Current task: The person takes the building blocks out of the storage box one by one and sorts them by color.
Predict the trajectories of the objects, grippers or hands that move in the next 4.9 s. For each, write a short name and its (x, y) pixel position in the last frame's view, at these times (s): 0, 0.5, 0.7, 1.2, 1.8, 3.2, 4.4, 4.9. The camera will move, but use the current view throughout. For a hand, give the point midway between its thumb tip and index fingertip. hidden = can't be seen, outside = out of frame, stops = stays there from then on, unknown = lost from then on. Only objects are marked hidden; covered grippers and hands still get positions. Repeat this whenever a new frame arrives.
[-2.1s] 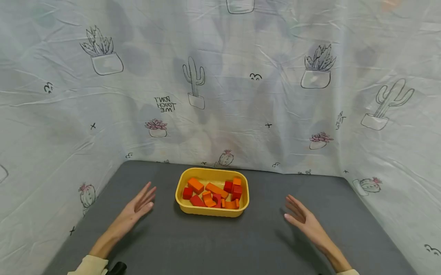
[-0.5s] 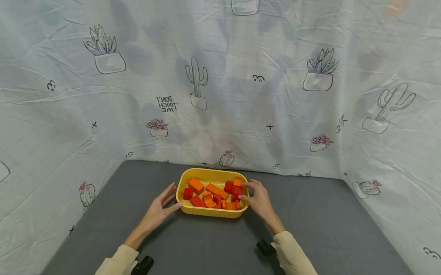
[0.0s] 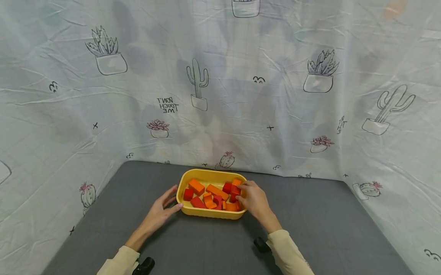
red rectangular block: (235, 193) (234, 194) (233, 195) (234, 194) (242, 187) (265, 187) (263, 191) (264, 190)
right hand: (235, 194) (231, 194) (231, 194) (231, 195) (242, 184) (270, 187) (271, 190) (264, 181)

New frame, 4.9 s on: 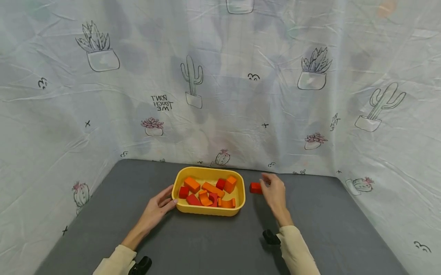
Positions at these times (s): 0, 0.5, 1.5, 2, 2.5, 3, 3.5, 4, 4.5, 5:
red arch block: (213, 199) (213, 199) (213, 199) (214, 200) (216, 200) (217, 199) (223, 194) (234, 186) (252, 182) (274, 182)
right hand: (259, 178) (231, 181) (212, 197) (211, 200) (214, 200) (218, 196) (226, 191) (240, 183) (258, 181) (280, 182)

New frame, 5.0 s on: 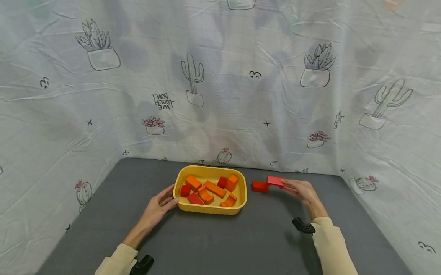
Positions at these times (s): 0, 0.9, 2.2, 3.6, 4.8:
right hand: (282, 181) (286, 187) (284, 179) (194, 195) (198, 201)

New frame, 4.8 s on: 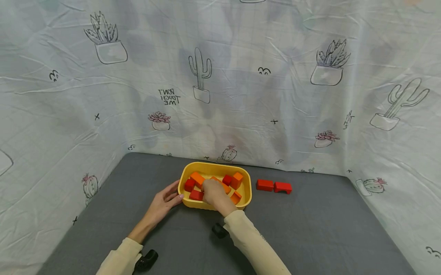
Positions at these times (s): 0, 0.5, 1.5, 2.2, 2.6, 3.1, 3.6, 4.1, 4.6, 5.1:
flat red block: (197, 196) (198, 195) (204, 188) (227, 184) (248, 181) (284, 181) (301, 186) (299, 191) stops
right hand: (203, 198) (202, 197) (205, 184) (229, 179) (252, 180) (290, 179) (308, 187) (307, 191) stops

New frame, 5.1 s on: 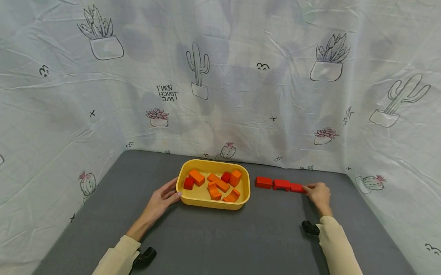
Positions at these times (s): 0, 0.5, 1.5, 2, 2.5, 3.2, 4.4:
red cube: (189, 183) (189, 183) (189, 183) (189, 183) (188, 184) (191, 182) (239, 180)
right hand: (305, 189) (304, 182) (201, 179) (186, 184) (185, 186) (187, 181) (238, 177)

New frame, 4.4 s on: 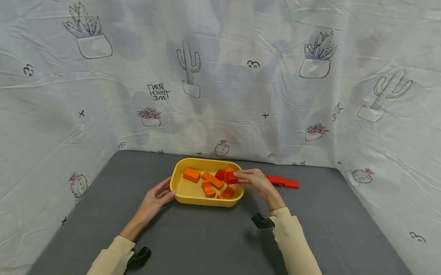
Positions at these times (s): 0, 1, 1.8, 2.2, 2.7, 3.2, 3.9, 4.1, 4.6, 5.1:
red cube: (232, 177) (286, 180) (303, 184) stops
right hand: (231, 174) (287, 177) (307, 181) (306, 182) (308, 177) (263, 166) (213, 172) (214, 175) (215, 176) (214, 168)

